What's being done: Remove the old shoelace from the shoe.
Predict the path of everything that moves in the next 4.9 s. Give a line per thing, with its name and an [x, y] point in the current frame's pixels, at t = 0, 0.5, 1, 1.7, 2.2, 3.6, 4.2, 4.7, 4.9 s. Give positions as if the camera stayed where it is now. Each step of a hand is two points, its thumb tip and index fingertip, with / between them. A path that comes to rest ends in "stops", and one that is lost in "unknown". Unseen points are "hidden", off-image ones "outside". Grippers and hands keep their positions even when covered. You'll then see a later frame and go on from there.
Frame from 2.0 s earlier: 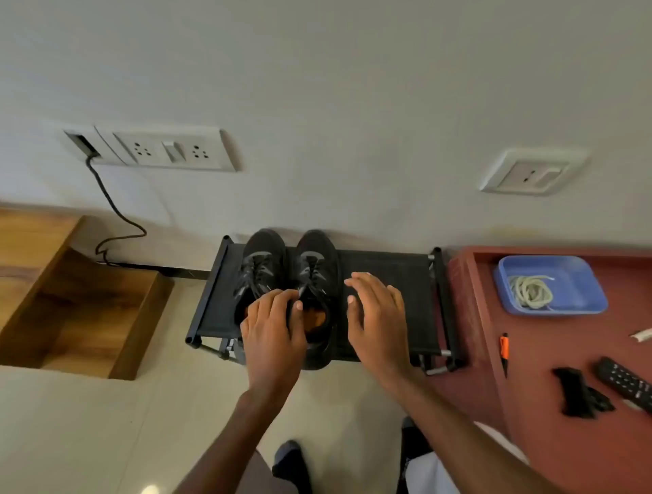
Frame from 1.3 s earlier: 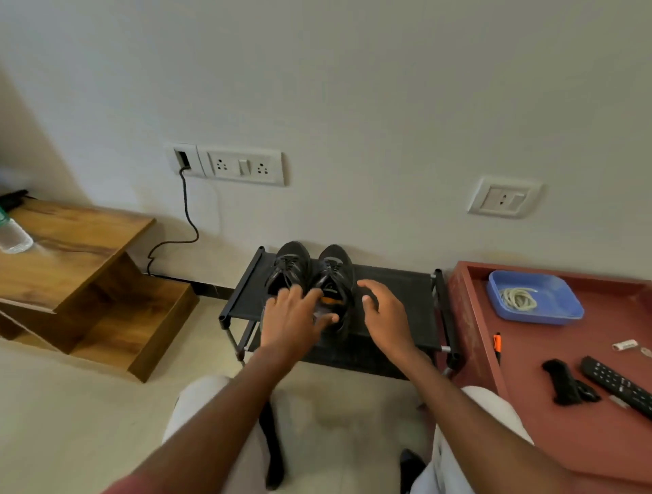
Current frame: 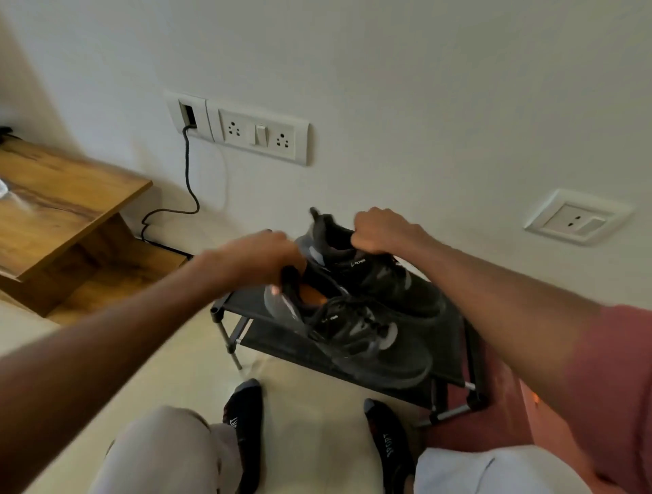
black and grey sneaker: [379, 273] [387, 299] [384, 303] [373, 306] stops
black and grey sneaker: [346, 331] [337, 303] [346, 297] [330, 292] [346, 295] stops
black shoelace: [381, 270] [396, 293] [390, 288] [377, 290] [376, 292] [372, 289] [371, 283] stops
left hand: [282, 279]/[295, 278] [323, 247]/[343, 248] [369, 328]/[308, 295] [337, 327]/[290, 276] [355, 269]/[366, 266] [349, 230]/[341, 245] [351, 230]/[349, 241] [346, 245]/[335, 228] [350, 247]/[351, 247]
right hand: [365, 238]/[364, 237] [397, 263]/[401, 271] [369, 305]/[388, 296] [360, 301]/[394, 299] [400, 292]/[389, 287] [379, 281]/[372, 269] [375, 277]/[373, 269] [377, 273]/[373, 274] [383, 271]/[374, 265]

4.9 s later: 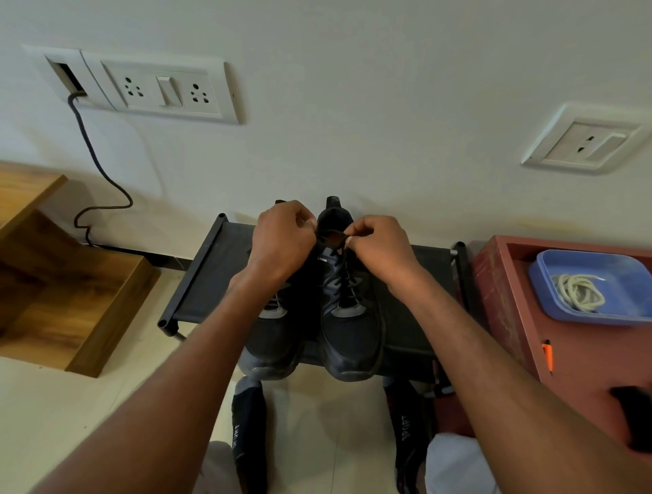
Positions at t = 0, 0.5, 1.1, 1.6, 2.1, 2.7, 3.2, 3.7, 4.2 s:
black shoelace: [341, 257] [343, 255] [349, 248] [366, 242] [351, 267] [349, 282] [349, 275] [342, 269] [345, 262]
left hand: [310, 221]/[312, 221] [338, 255]/[341, 251] [341, 216]/[345, 232] [313, 175]/[330, 200] [343, 247]/[342, 232] [346, 282]/[334, 252] [350, 263]/[342, 255] [348, 249]/[346, 247] [342, 233]/[337, 237]
right hand: [354, 244]/[342, 238] [356, 191]/[346, 192] [371, 236]/[353, 225] [428, 169]/[425, 197] [368, 254]/[363, 235] [348, 280]/[341, 244] [366, 257]/[347, 242] [355, 271]/[349, 242] [348, 295]/[352, 241]

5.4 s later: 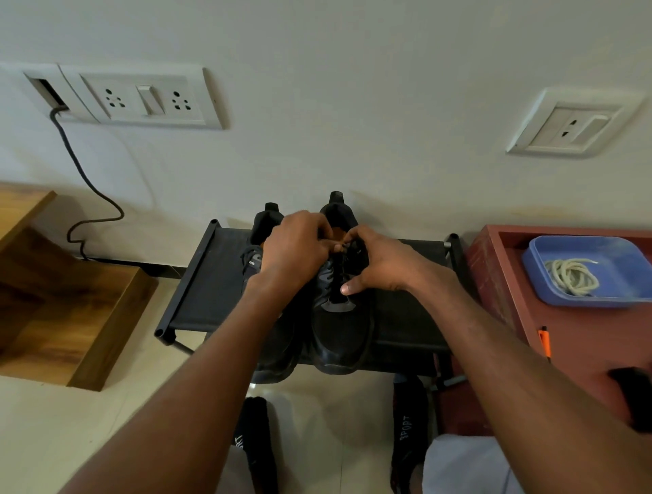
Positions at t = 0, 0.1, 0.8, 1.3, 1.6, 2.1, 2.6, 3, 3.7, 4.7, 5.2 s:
black shoelace: [340, 260] [340, 258] [336, 257] [336, 255] [328, 257] [334, 262] [342, 251] [341, 235] [359, 213] [355, 253] [340, 273]
left hand: [331, 239]/[326, 235] [329, 233]/[328, 236] [324, 215]/[325, 220] [334, 248]/[331, 242] [308, 212]/[311, 215] [317, 238]/[302, 212] [341, 279]/[324, 235] [340, 278]/[322, 232] [339, 278]/[320, 232] [342, 276]/[338, 242] [341, 260]/[339, 252]
right hand: [342, 294]/[344, 240] [341, 293]/[344, 239] [340, 294]/[344, 241] [338, 295]/[343, 241] [341, 294]/[348, 241] [336, 249]/[332, 245] [346, 239]/[341, 229] [353, 218]/[346, 223] [370, 197]/[363, 195] [381, 229]/[380, 233] [337, 301]/[338, 244]

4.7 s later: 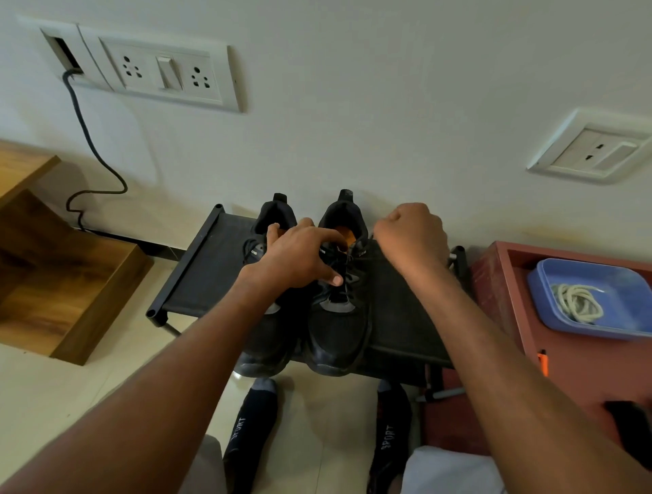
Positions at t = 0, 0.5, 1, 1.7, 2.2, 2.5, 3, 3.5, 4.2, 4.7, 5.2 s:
black shoelace: [362, 255] [344, 273] [338, 274] [341, 267] [345, 259] [342, 262] [342, 261] [337, 227] [329, 230] [320, 260] [339, 269]
left hand: [345, 277]/[345, 241] [347, 260]/[345, 251] [353, 256]/[345, 254] [349, 242]/[343, 245] [342, 226]/[339, 231] [339, 242]/[330, 235] [341, 245]/[336, 231] [326, 177]/[325, 189] [301, 181]/[308, 190] [295, 190]/[292, 205] [336, 295]/[338, 238]
right hand: [392, 233]/[390, 237] [338, 301]/[344, 243] [335, 304]/[349, 247] [338, 305]/[351, 247] [339, 306]/[351, 246] [339, 304]/[351, 246] [338, 305]/[351, 246] [337, 305]/[350, 247] [336, 306]/[351, 249] [339, 300]/[348, 249] [338, 258]/[332, 257]

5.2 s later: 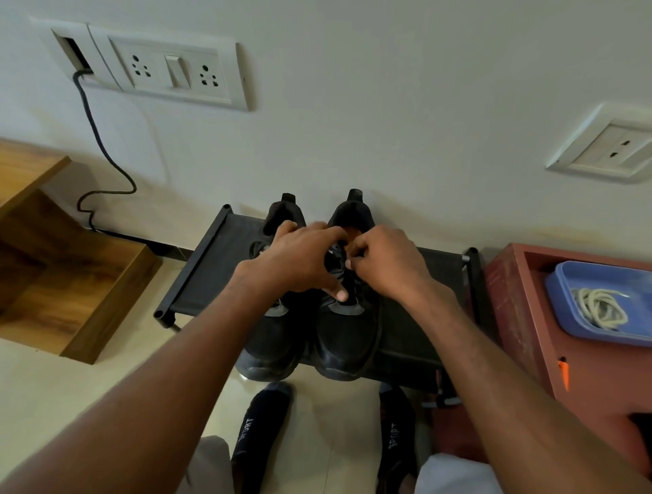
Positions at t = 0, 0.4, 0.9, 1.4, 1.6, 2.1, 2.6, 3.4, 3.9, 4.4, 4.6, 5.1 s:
black shoelace: [348, 271] [353, 260] [358, 251] [355, 248] [347, 261] [381, 227] [353, 232] [377, 241] [356, 274] [349, 275] [354, 282] [356, 274]
left hand: [346, 298]/[347, 239] [346, 297]/[336, 238] [345, 297]/[335, 239] [344, 297]/[332, 239] [344, 298]/[332, 240] [345, 297]/[333, 239] [345, 297]/[332, 240] [346, 296]/[336, 243] [355, 268]/[348, 265] [353, 257]/[343, 263] [359, 264]/[347, 265] [357, 248]/[350, 240]
right hand: [347, 259]/[341, 258] [366, 238]/[357, 234] [364, 248]/[360, 230] [367, 206]/[363, 207] [349, 251]/[347, 244] [393, 198]/[388, 197] [369, 217]/[362, 225] [376, 234]/[368, 242] [362, 283]/[365, 227] [348, 315]/[357, 243] stops

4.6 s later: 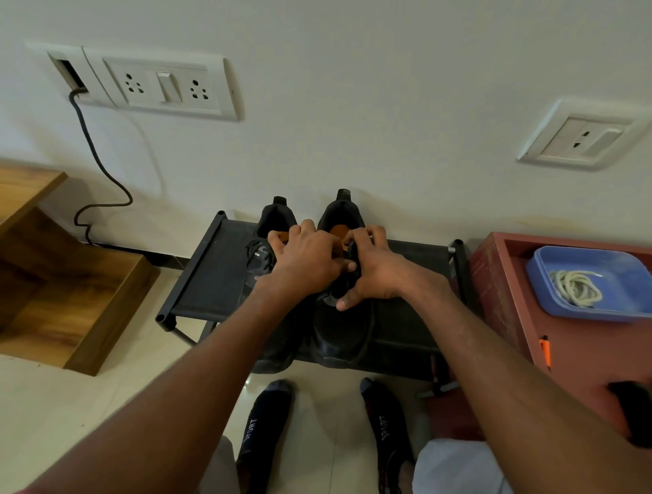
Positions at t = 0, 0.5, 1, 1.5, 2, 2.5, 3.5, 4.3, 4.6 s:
black shoelace: [345, 277] [347, 268] [337, 263] [338, 252] [333, 237] [337, 254] [328, 256] [337, 272] [348, 259]
left hand: [350, 260]/[338, 261] [347, 244]/[339, 237] [328, 229]/[333, 235] [323, 224]/[323, 233] [325, 196]/[319, 208] [339, 212]/[329, 220] [317, 211]/[318, 217] [336, 281]/[335, 223] [343, 298]/[334, 240]
right hand: [341, 307]/[346, 243] [343, 307]/[346, 240] [346, 309]/[342, 236] [342, 310]/[350, 229] [345, 307]/[344, 229] [345, 307]/[343, 229] [334, 299]/[348, 234] [333, 265]/[339, 258] [357, 252]/[353, 248]

